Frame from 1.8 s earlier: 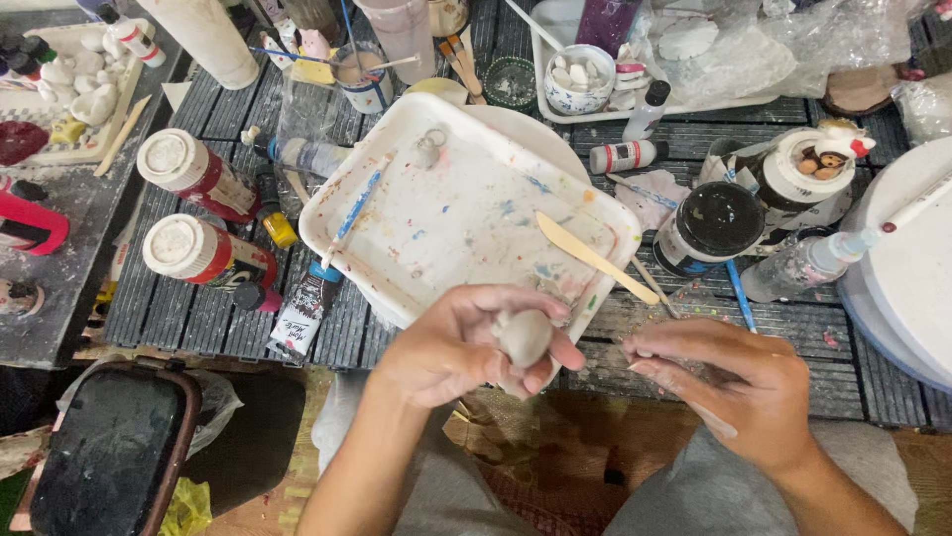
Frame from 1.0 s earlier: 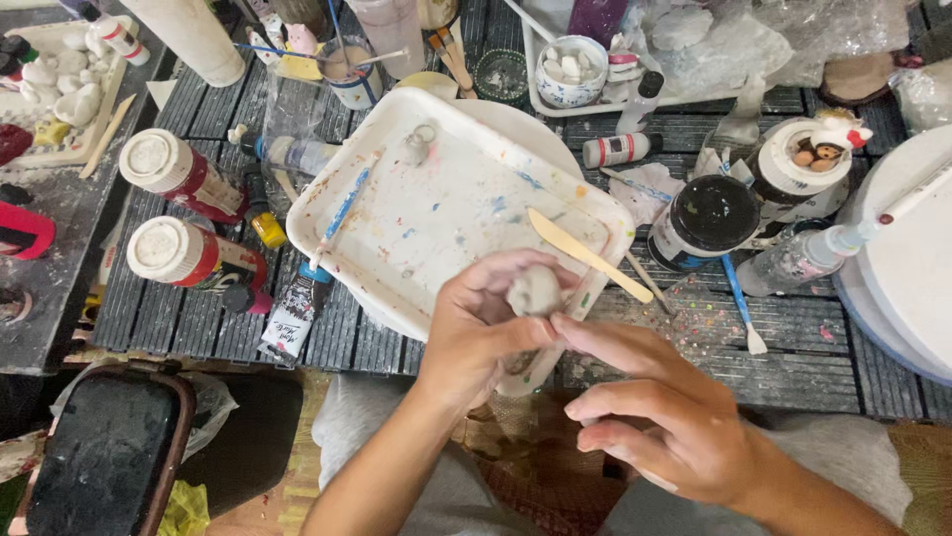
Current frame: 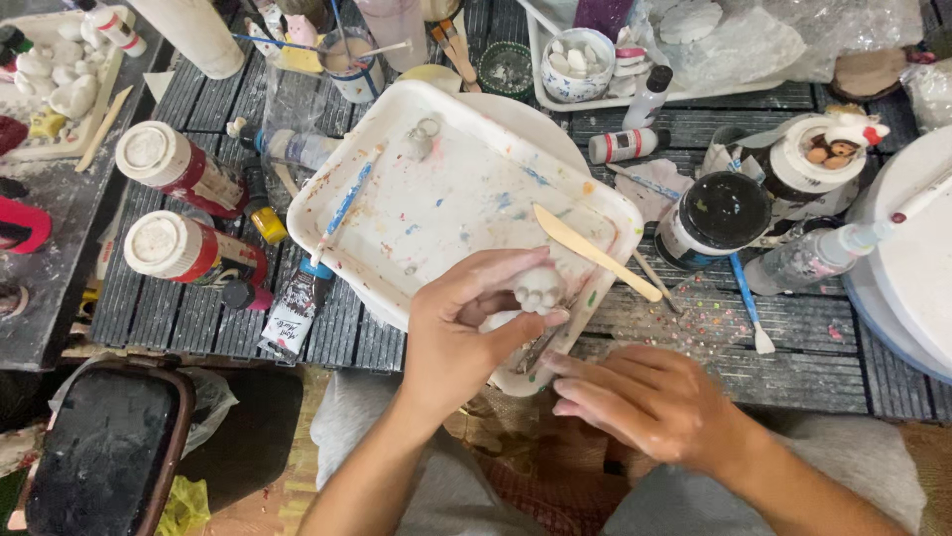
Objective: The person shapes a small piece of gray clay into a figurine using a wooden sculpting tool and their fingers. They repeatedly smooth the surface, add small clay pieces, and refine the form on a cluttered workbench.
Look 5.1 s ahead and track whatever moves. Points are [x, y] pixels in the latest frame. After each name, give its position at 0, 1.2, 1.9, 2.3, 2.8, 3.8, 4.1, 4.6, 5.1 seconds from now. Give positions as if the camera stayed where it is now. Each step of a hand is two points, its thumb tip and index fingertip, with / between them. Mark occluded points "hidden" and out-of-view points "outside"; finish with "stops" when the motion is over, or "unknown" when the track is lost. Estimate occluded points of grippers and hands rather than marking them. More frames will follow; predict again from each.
small gray clay figurine: [538, 287] [588, 352] [600, 383] [600, 388] [600, 399] [612, 422] [613, 424] [619, 445] [602, 424]
left hand: [546, 320]/[541, 251] [577, 384]/[592, 323] [586, 413]/[608, 347] [589, 422]/[614, 349] [588, 428]/[605, 369] [581, 443]/[616, 390] [583, 445]/[622, 401] [586, 435]/[628, 440] [567, 432]/[634, 405]
right hand: [557, 408]/[563, 374] [654, 375]/[655, 348] [643, 412]/[646, 379] [638, 419]/[632, 383] [640, 420]/[631, 395] [654, 437]/[640, 404] [655, 440]/[642, 409] [666, 467]/[661, 429] [720, 334]/[736, 333]

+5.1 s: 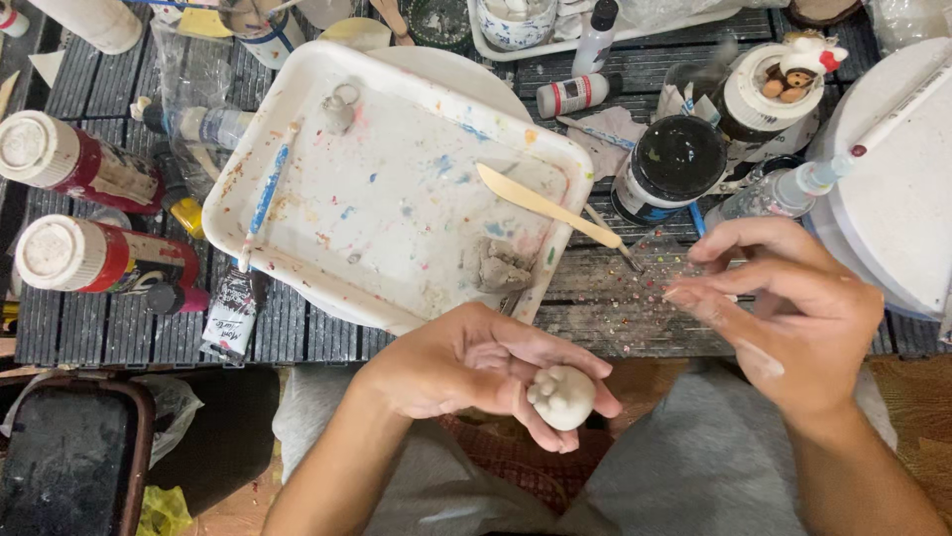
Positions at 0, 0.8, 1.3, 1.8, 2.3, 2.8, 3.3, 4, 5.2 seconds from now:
small gray clay figurine: [561, 396] [549, 346] [545, 316] [554, 322] [555, 326] [556, 336] [566, 353] [569, 373] [572, 369]
wooden sculpting knife: [549, 208] [570, 200] [724, 174] [739, 352] [730, 366] [729, 367] [728, 321] [730, 318] [744, 363]
left hand: [523, 409]/[594, 372] [558, 395]/[563, 320] [557, 354]/[560, 278] [562, 358]/[571, 277] [558, 363]/[569, 283] [561, 365]/[572, 288] [579, 397]/[595, 312] [576, 421]/[597, 345] [582, 410]/[599, 342]
right hand: [680, 289]/[697, 287] [595, 219]/[596, 196] [784, 194]/[756, 207] [831, 369]/[782, 345] [772, 377]/[724, 354] [717, 362]/[699, 338] [737, 317]/[730, 306] [751, 304]/[742, 303] [793, 363]/[759, 360]

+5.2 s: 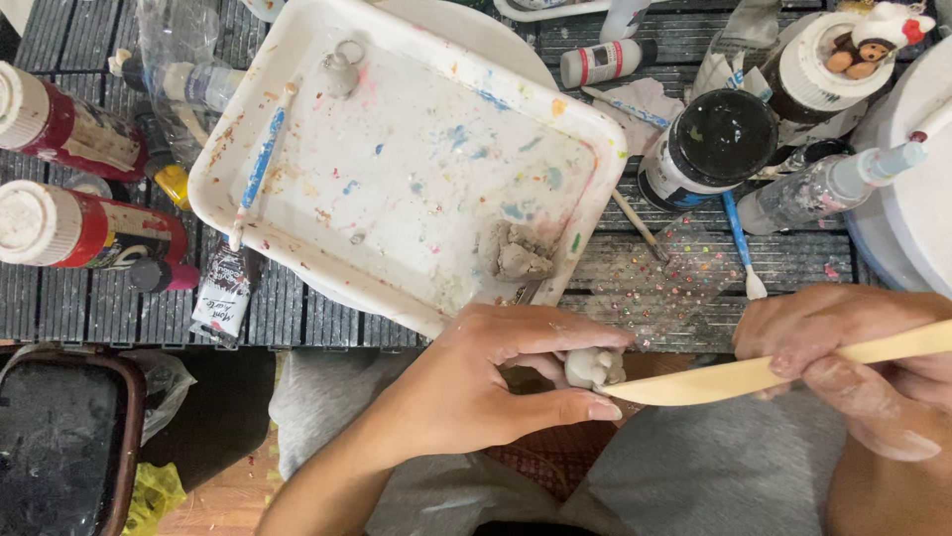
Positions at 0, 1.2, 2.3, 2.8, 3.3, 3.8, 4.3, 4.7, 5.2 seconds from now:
small gray clay figurine: [593, 366] [601, 390] [588, 356] [583, 354] [581, 352] [575, 343] [583, 353] [589, 362] [588, 376]
wooden sculpting knife: [785, 368] [791, 344] [768, 443] [749, 441] [751, 444] [742, 444] [753, 444] [773, 453] [760, 460]
left hand: [603, 410]/[623, 338] [602, 442]/[635, 363] [595, 407]/[610, 327] [588, 397]/[600, 320] [590, 393]/[598, 318] [583, 385]/[591, 313] [576, 407]/[596, 340] [581, 428]/[579, 361] [572, 439]/[583, 372]
right hand: [831, 366]/[792, 361] [831, 330]/[785, 338] [852, 497]/[788, 453] [771, 481]/[761, 447] [794, 479]/[780, 453] [758, 494]/[749, 458] [784, 492]/[774, 457] [840, 508]/[775, 467] [821, 496]/[776, 464]

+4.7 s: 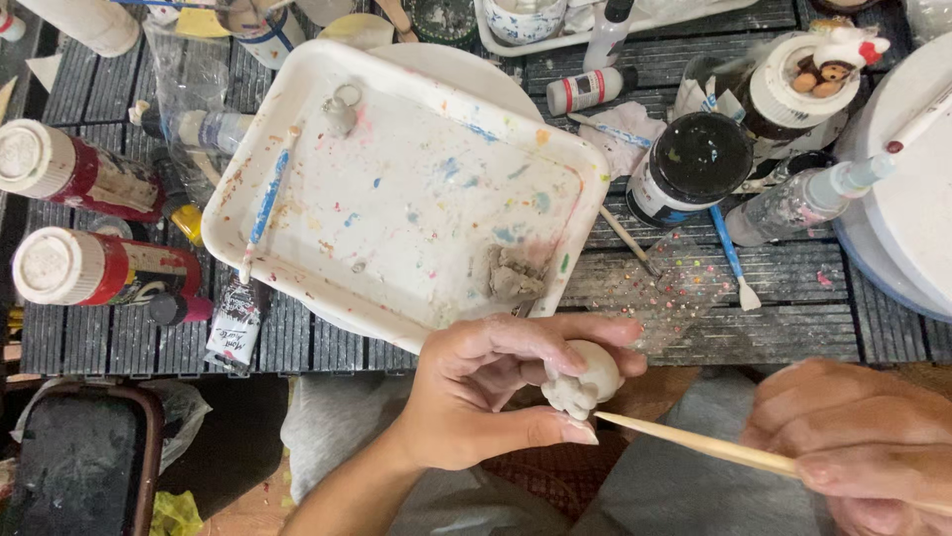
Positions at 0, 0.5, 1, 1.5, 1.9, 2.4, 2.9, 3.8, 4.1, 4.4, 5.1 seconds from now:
small gray clay figurine: [582, 378] [581, 392] [579, 393] [574, 382] [578, 384] [572, 365] [558, 311] [562, 331] [567, 340] [570, 344] [577, 357]
wooden sculpting knife: [773, 463] [760, 471] [755, 476] [735, 479] [762, 479] [738, 485] [771, 404] [748, 431] [754, 397] [748, 384] [773, 398]
left hand: [577, 443]/[571, 377] [569, 455]/[576, 389] [565, 451]/[573, 390] [564, 443]/[572, 379] [562, 438]/[578, 365] [551, 408]/[563, 332] [525, 304]/[557, 283] [523, 328]/[570, 282] [544, 336]/[569, 298] [552, 346]/[567, 309] [562, 356]/[586, 322]
right hand: [842, 517]/[777, 477] [821, 505]/[776, 474] [808, 509]/[768, 457] [781, 514]/[759, 478] [789, 478]/[747, 483] [786, 511]/[760, 485] [804, 420]/[783, 379] [775, 451]/[734, 407] [806, 411]/[751, 374] [789, 389]/[745, 362] [847, 401]/[772, 375]

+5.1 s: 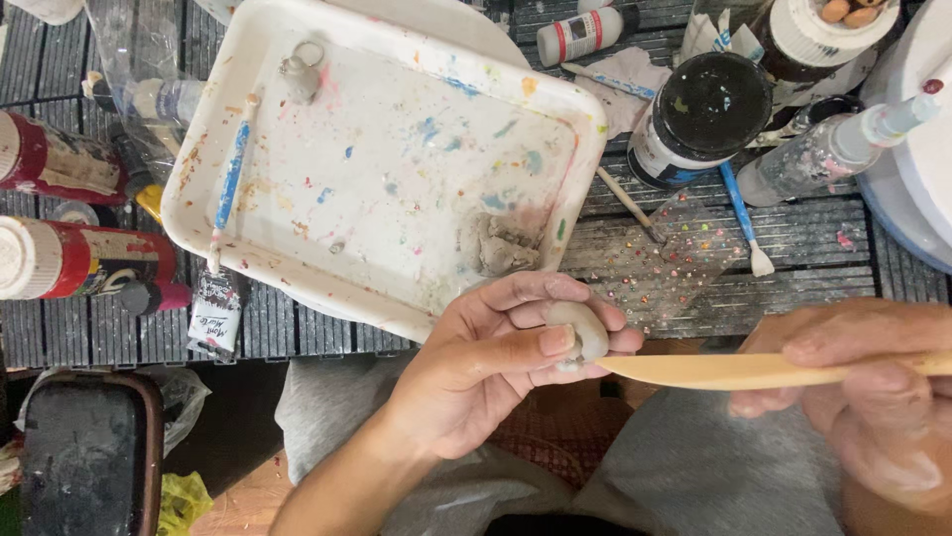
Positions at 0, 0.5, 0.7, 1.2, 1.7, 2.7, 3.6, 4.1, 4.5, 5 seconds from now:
small gray clay figurine: [576, 333] [574, 326] [570, 320] [576, 328] [571, 327] [571, 336] [582, 344] [581, 368] [588, 358] [581, 362]
wooden sculpting knife: [788, 369] [773, 399] [765, 421] [772, 395] [788, 377] [790, 388] [790, 393] [825, 391] [838, 323] [789, 416]
left hand: [559, 333]/[585, 296] [556, 334]/[583, 292] [552, 329]/[579, 286] [561, 340]/[587, 294] [560, 343]/[578, 289] [572, 370]/[579, 299] [563, 347]/[595, 305] [559, 321]/[606, 316] [571, 389]/[614, 309] [553, 382]/[606, 330]
right hand: [870, 372]/[787, 345] [809, 422]/[767, 384] [795, 454]/[748, 399] [834, 415]/[779, 379] [871, 382]/[798, 361] [833, 401]/[784, 372] [854, 411]/[803, 384] [854, 353]/[806, 367] [850, 339]/[819, 291] [791, 435]/[780, 414]

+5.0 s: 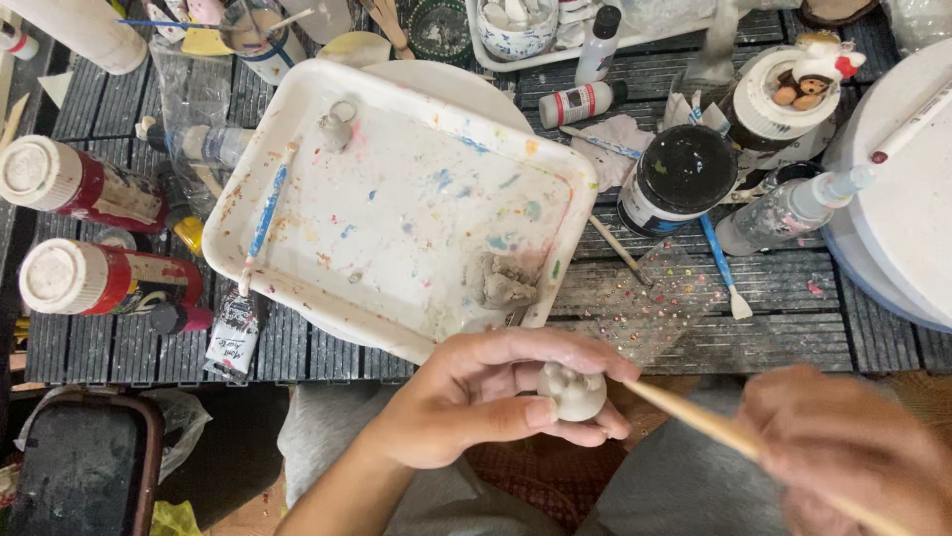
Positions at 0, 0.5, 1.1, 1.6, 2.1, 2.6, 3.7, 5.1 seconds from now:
small gray clay figurine: [571, 390] [572, 399] [572, 405] [573, 411] [575, 420] [577, 431] [583, 442] [584, 439]
wooden sculpting knife: [766, 451] [728, 475] [712, 472] [710, 476] [719, 509] [777, 491] [758, 492] [771, 490]
left hand: [546, 408]/[595, 362] [560, 442]/[602, 370] [566, 451]/[604, 370] [566, 461]/[595, 387] [563, 463]/[603, 389] [559, 475]/[601, 410] [561, 489]/[602, 431] [586, 458]/[609, 422]
right hand: [769, 470]/[758, 449] [725, 497]/[721, 459] [724, 493]/[723, 456] [721, 504]/[716, 459] [731, 514]/[730, 486] [728, 534]/[706, 484] [788, 511]/[765, 477] [824, 522]/[769, 472]

